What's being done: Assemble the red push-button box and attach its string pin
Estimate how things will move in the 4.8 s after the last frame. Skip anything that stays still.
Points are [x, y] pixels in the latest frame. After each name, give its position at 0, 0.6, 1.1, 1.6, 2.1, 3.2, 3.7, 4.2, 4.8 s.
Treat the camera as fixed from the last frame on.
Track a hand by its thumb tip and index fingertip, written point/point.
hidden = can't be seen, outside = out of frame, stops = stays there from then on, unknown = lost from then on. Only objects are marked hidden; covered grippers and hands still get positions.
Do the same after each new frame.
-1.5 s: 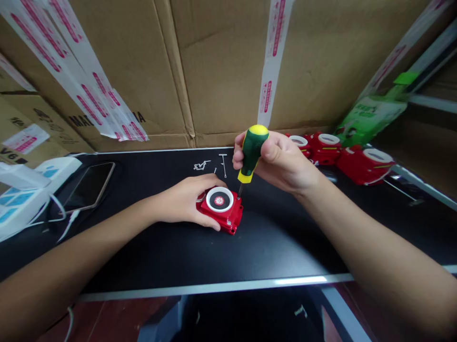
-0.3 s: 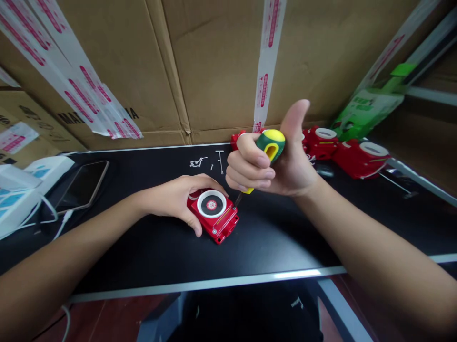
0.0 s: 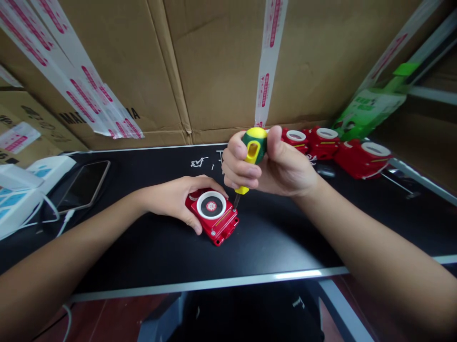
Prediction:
red push-button box: [212, 214] [216, 201] [211, 186] stops
green and yellow screwdriver: [248, 171] [244, 156] [235, 147] [235, 146] [234, 145] [233, 140] [236, 141] [235, 134] [233, 140]
left hand: [200, 237]/[225, 197] [216, 223]/[223, 186] [205, 197]/[214, 166] [200, 194]/[212, 167] [200, 195]/[212, 168] [207, 203]/[205, 173] stops
right hand: [287, 107]/[243, 159] [248, 111]/[235, 142] [226, 138]/[213, 133] unknown

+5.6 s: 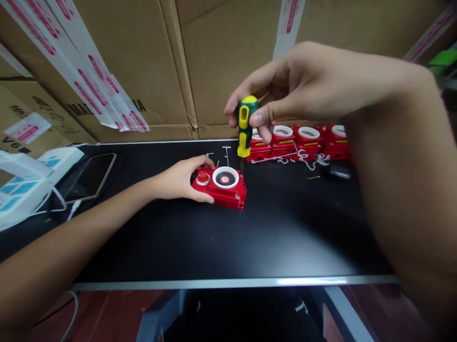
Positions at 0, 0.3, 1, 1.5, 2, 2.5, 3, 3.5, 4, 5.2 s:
red push-button box: [219, 186] [224, 183] [229, 195] [255, 200] [248, 203] [230, 212] [214, 208] [213, 204] [215, 204] [218, 205]
green and yellow screwdriver: [240, 129] [240, 127] [248, 134] [234, 136] [251, 79] [224, 153] [219, 161] [255, 174] [259, 177] [258, 187]
small silver screw: [218, 162] [218, 162] [218, 162] [218, 162] [218, 162] [218, 162] hidden hidden hidden [231, 187]
left hand: [215, 203]/[213, 171] [228, 201]/[211, 175] [226, 192]/[218, 169] [225, 230]/[250, 226] [233, 229]/[242, 217] [224, 236]/[238, 203] [211, 225]/[224, 192] [215, 216]/[226, 189] [217, 221]/[228, 192] [223, 223]/[223, 195]

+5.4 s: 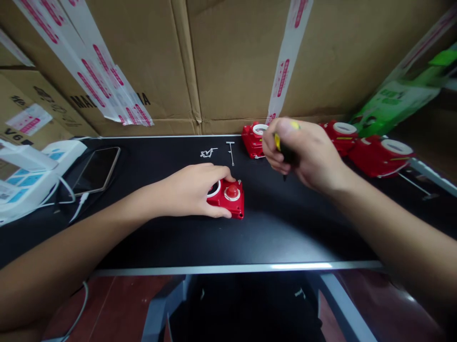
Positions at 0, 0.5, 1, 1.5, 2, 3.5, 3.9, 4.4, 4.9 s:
green and yellow screwdriver: [286, 150] [285, 131] [274, 140] [273, 140] [271, 143] [251, 141] [257, 140] stops
right hand: [266, 127]/[276, 152] [368, 28]/[297, 128] [348, 64]/[287, 136] [352, 44]/[283, 136] [303, 71]/[280, 144] [261, 98]/[250, 118] [298, 60]/[245, 116] [283, 77]/[243, 118] [281, 80]/[247, 120]

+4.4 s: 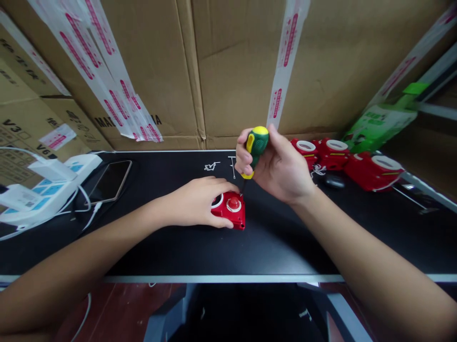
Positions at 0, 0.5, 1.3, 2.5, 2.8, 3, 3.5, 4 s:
right hand: [271, 116]/[242, 143] [270, 117]/[245, 144] [259, 133]/[251, 144] [267, 120]/[243, 144] [261, 128]/[242, 144] [260, 132]/[246, 145] [256, 138]/[250, 145] [270, 128]/[242, 148]

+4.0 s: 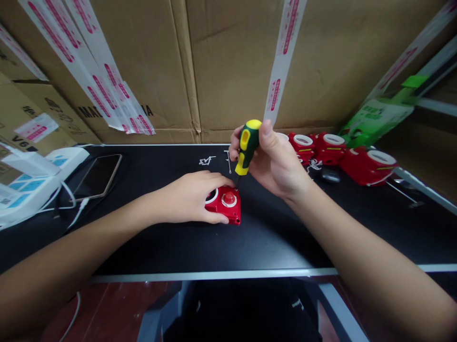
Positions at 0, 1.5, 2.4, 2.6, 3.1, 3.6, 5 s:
green and yellow screwdriver: [246, 153] [244, 154] [248, 152] [248, 151] [244, 149] [242, 143] [216, 153]
left hand: [227, 221]/[234, 189] [227, 221]/[234, 191] [227, 220]/[233, 190] [226, 221]/[233, 190] [226, 218]/[231, 190] [225, 211]/[228, 184] [229, 226]/[234, 198]
right hand: [269, 115]/[238, 139] [247, 129]/[247, 139] [241, 151]/[238, 127] [246, 163]/[229, 141] [231, 164]/[238, 144] [227, 155]/[241, 140] [217, 159]/[217, 151]

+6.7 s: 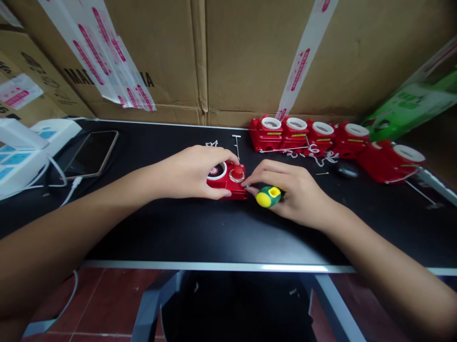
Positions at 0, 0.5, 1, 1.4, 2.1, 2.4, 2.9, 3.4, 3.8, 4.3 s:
green and yellow screwdriver: [269, 197] [307, 137] [323, 109] [311, 123] [294, 136] [294, 135] [287, 134] [287, 136] [292, 134] [294, 133]
right hand: [258, 196]/[242, 188] [313, 99]/[286, 136] [330, 104]/[322, 100] [316, 123]/[297, 114] [300, 137]/[280, 123] [298, 138]/[279, 123] [277, 161]/[267, 127] [268, 169]/[266, 137] [266, 166]/[262, 137] [273, 151]/[268, 141]

